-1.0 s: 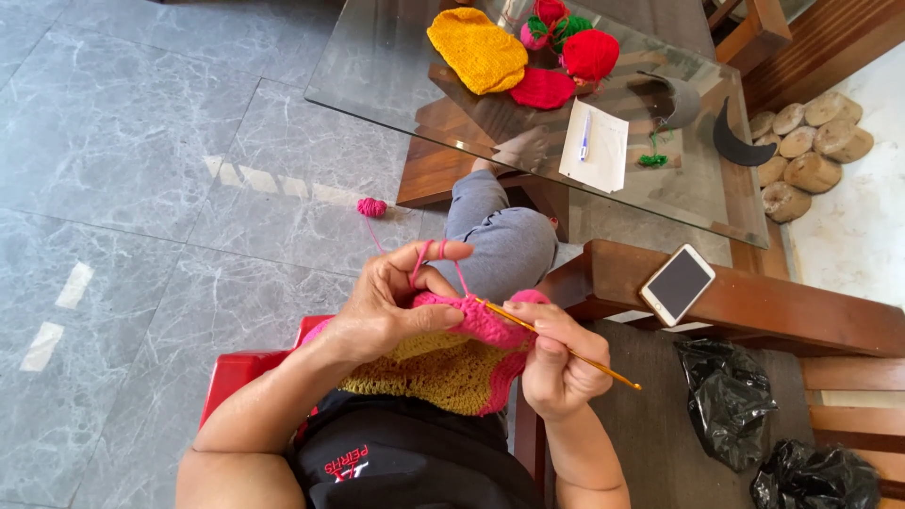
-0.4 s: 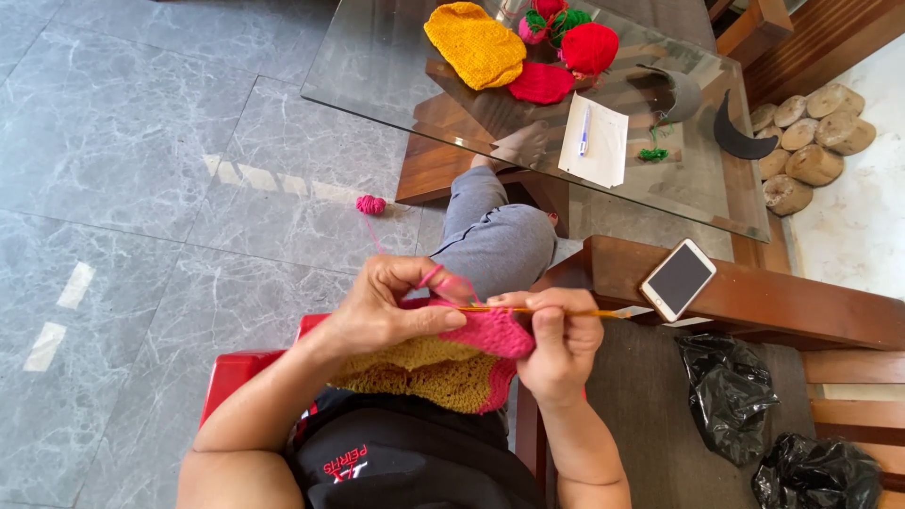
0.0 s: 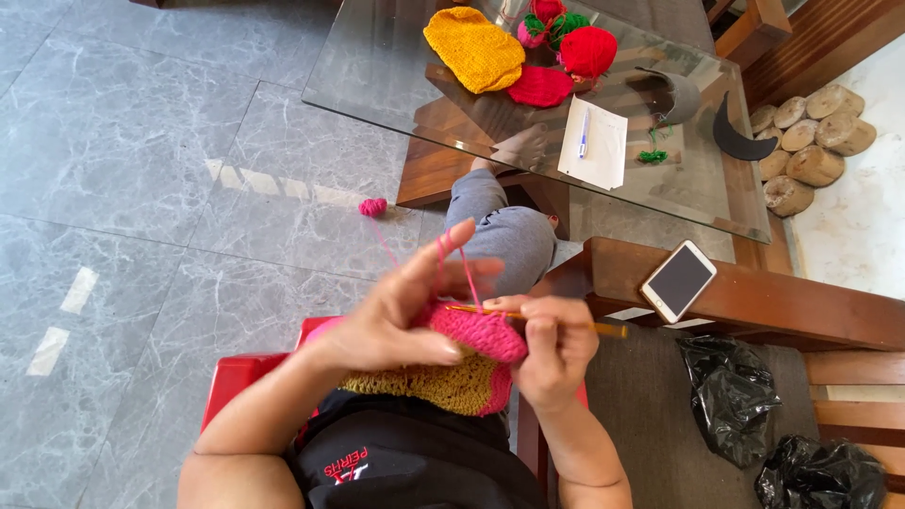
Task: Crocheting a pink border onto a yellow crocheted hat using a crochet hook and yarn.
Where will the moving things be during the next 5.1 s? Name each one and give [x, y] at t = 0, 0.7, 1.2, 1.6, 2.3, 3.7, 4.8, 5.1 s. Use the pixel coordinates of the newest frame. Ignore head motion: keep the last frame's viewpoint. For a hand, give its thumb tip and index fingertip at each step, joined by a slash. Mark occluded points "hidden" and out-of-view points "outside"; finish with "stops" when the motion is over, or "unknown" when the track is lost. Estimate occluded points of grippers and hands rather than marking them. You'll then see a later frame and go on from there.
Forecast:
gold crochet hook: [537, 320] [527, 343] [512, 340] [563, 345] [550, 302] [510, 325] [487, 337] [550, 343]
left hand: [457, 365]/[466, 224] [471, 333]/[463, 229] [469, 331]/[473, 245] [447, 326]/[465, 280] [424, 272]/[415, 299] [469, 316]/[463, 237] [477, 321]/[464, 238] [456, 306]/[456, 258]
right hand: [542, 311]/[530, 313] [518, 350]/[508, 336] [497, 351]/[496, 335] [563, 348]/[550, 337] [567, 297]/[547, 297] [502, 327]/[496, 317] [471, 330]/[472, 338] [541, 351]/[525, 338]

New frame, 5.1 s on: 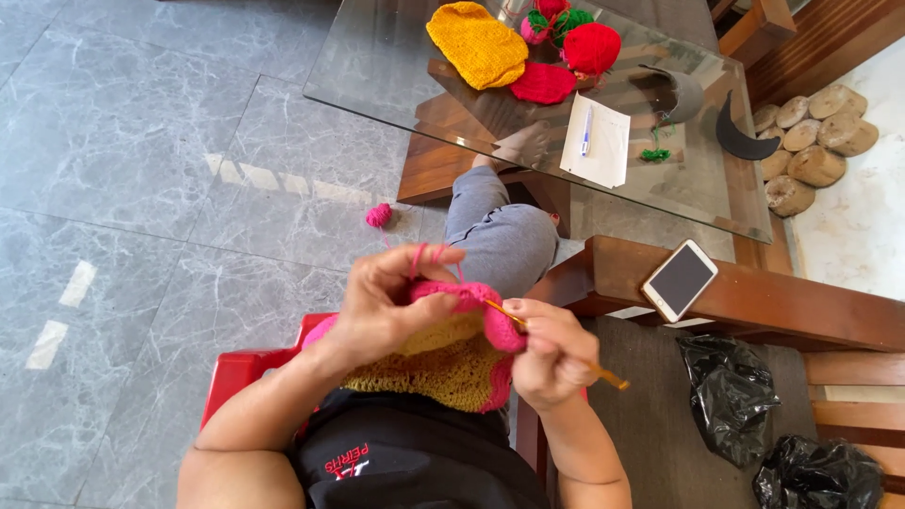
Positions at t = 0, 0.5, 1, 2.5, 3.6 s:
gold crochet hook: [553, 341] [544, 316] [533, 334] [568, 350] [548, 351]
left hand: [459, 303]/[460, 256] [472, 330]/[476, 310] [461, 362]/[456, 211] [460, 311]/[465, 253] [465, 323]/[458, 223]
right hand: [545, 349]/[528, 336] [550, 319]/[535, 315] [540, 338]/[526, 326] [568, 356]/[559, 339] [540, 359]/[528, 337]

